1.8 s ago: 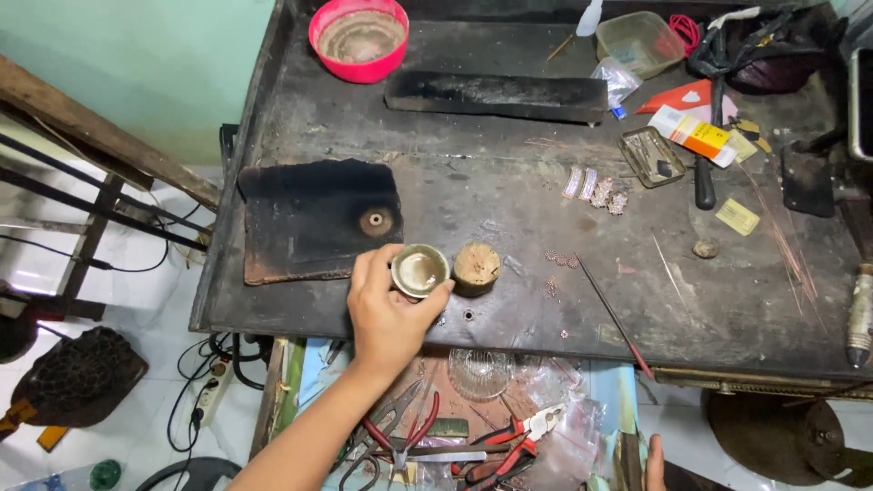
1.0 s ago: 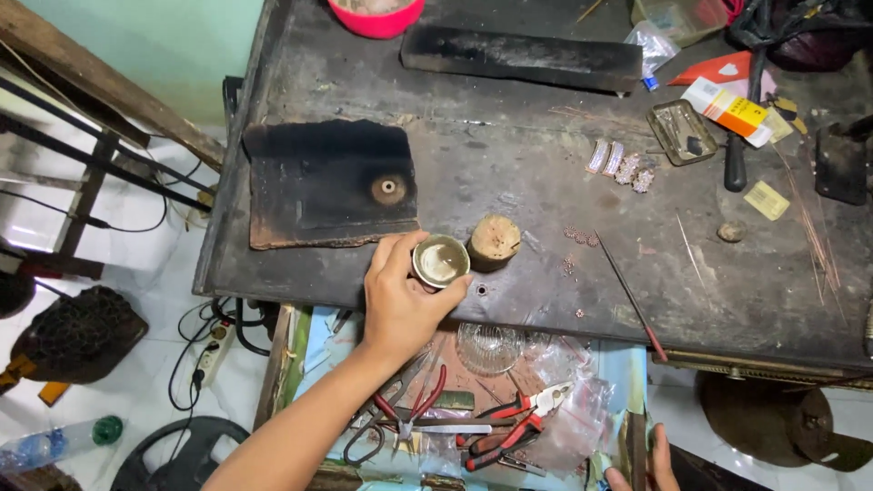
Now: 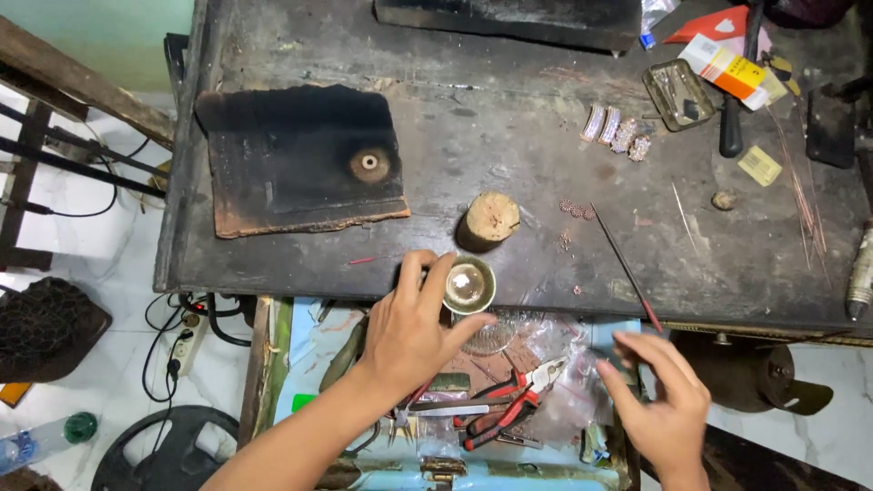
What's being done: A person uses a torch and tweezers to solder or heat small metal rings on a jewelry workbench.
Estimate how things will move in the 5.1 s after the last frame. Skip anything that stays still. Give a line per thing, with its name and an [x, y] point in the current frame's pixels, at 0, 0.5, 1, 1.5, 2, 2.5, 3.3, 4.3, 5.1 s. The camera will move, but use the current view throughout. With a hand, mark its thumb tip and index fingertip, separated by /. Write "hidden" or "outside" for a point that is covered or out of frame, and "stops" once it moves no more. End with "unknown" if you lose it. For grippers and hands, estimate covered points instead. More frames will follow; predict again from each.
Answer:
thin red-handled applicator: [366, 261] [367, 259] [368, 251] [377, 255] [382, 258] [393, 261] [394, 261] [412, 270] [434, 276]
small copper ring piece: [577, 289] [577, 289] [578, 306] [584, 315] [569, 313] [543, 301] [541, 303] [540, 305] [554, 324]
left hand: [494, 324]/[451, 260] [358, 270]/[353, 266] [347, 261]/[348, 260] [361, 260]/[371, 252] [364, 262]/[375, 255] [372, 264]/[383, 256] [375, 266]/[386, 261] [390, 279]/[396, 274] [412, 282]/[416, 278]
right hand: [603, 366]/[617, 338] [572, 318]/[574, 282] [577, 318]/[578, 302] [579, 321]/[582, 311] [566, 323]/[572, 306] [539, 316]/[545, 296] [539, 314]/[540, 294] [541, 311]/[542, 295] [552, 332]/[564, 319]

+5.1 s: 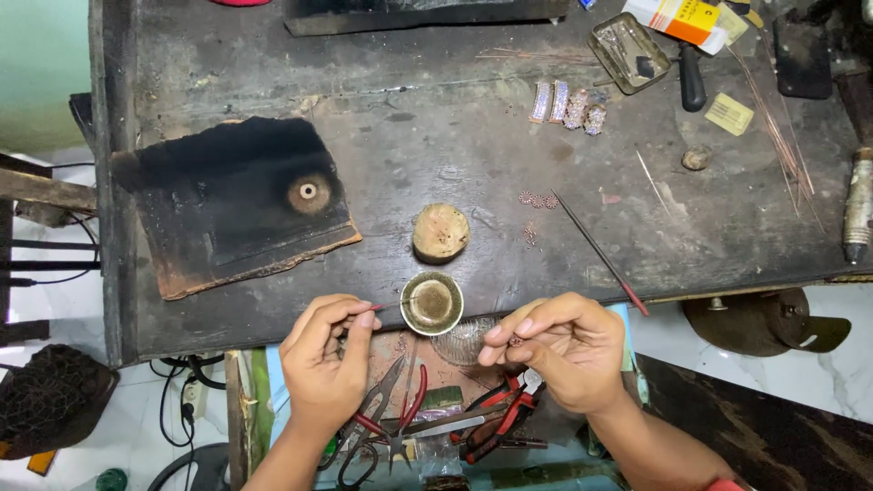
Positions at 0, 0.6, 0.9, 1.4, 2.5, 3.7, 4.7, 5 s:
thin red-handled applicator: [387, 306] [403, 307] [401, 306] [401, 307] [405, 305] [419, 316] stops
small copper ring piece: [516, 341] [512, 332] [513, 328] [512, 325] [478, 298] [473, 304] stops
left hand: [366, 315]/[371, 311] [381, 318]/[383, 317] [382, 317]/[385, 317] [384, 317]/[386, 316] [390, 313]/[395, 312] [398, 323]/[406, 318] [406, 327]/[411, 321] [404, 326]/[410, 320]
right hand: [514, 350]/[525, 334] [510, 346]/[525, 328] [509, 342]/[527, 324] [508, 337]/[526, 321] [481, 308]/[487, 287] [475, 319]/[478, 300] stops

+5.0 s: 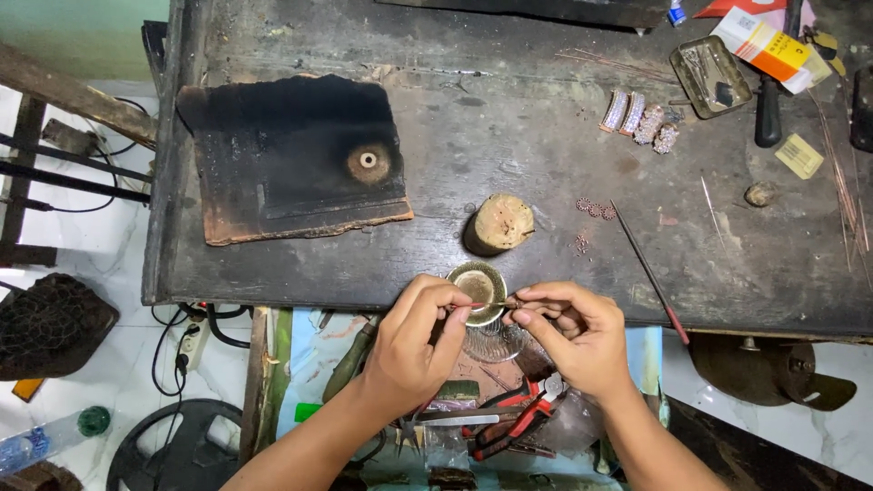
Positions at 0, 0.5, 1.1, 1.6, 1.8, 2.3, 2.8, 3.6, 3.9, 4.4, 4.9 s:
thin red-handled applicator: [480, 306] [479, 306] [475, 308] [454, 288] [456, 288] [463, 296] [478, 309] [480, 308] [480, 310] [456, 291] [459, 297]
left hand: [461, 312]/[466, 307] [462, 313]/[467, 306] [456, 312]/[461, 305] [442, 297]/[442, 293] [444, 297]/[446, 292] [446, 303]/[452, 300] [461, 314]/[466, 309] [461, 314]/[466, 309] [462, 315]/[467, 309] [441, 296]/[445, 295] [445, 300]/[449, 300]

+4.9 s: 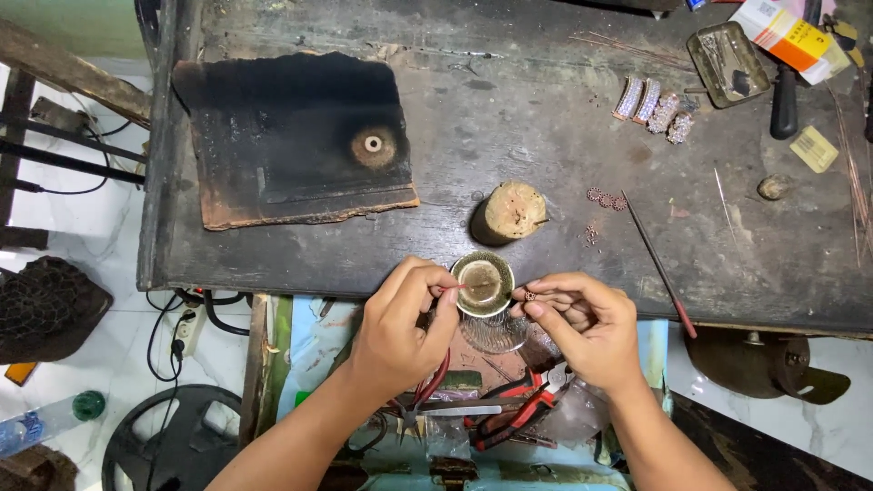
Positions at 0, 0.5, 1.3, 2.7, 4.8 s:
thin red-handled applicator: [467, 286] [481, 301] [488, 302] hidden [461, 281]
small copper ring piece: [527, 296] [523, 297] [519, 301] [444, 289] [376, 140]
left hand: [452, 289]/[456, 289] [463, 305]/[469, 301] [467, 306]/[474, 303] [468, 399]/[459, 366] unknown
right hand: [525, 306]/[528, 288] [525, 311]/[530, 294] [522, 313]/[532, 299] [455, 300]/[454, 280] unknown

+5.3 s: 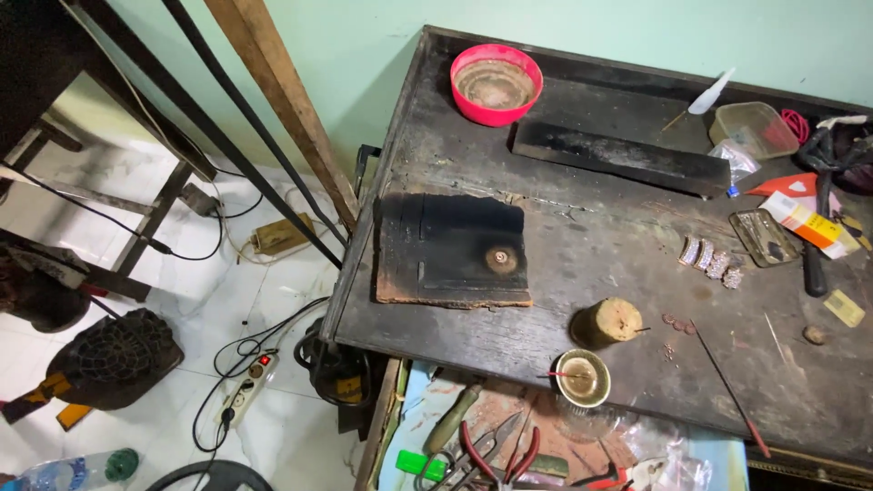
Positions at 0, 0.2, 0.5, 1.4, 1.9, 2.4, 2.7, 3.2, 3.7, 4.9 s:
blue-lined tool drawer: [552, 447] [554, 435] [553, 430] [572, 437] stops
metal gas torch: [362, 173] [362, 173] [362, 173] [362, 173] [362, 173] [362, 173] [362, 173] [357, 170] [280, 421] [591, 376]

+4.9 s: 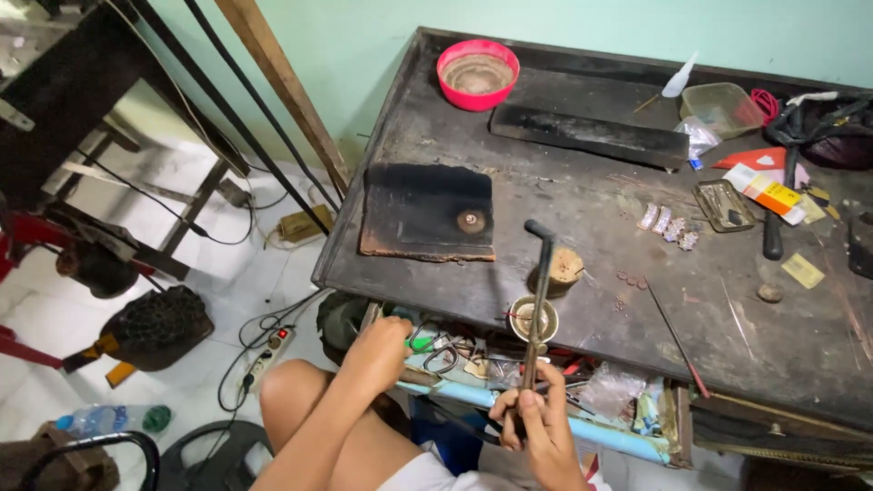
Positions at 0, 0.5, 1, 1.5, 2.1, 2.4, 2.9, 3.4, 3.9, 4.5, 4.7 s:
metal gas torch: [537, 316] [509, 333] [508, 333] [495, 337] [483, 314] [444, 298] [438, 273] [443, 265] stops
green lighter: [419, 342] [415, 344] [431, 287] [467, 279] [424, 340] [400, 344] stops
left hand: [399, 354]/[400, 356] [390, 346]/[399, 350] [442, 295]/[419, 297] [465, 239]/[478, 282] [438, 328]/[435, 328] [437, 341]/[443, 328] [421, 329]/[423, 298] stops
right hand: [527, 396]/[529, 364] [509, 416]/[524, 364] [506, 409]/[529, 356] [486, 403]/[513, 342] [468, 377]/[495, 318] [433, 374]/[451, 310] [614, 372]/[612, 361] [594, 367]/[591, 362] stops

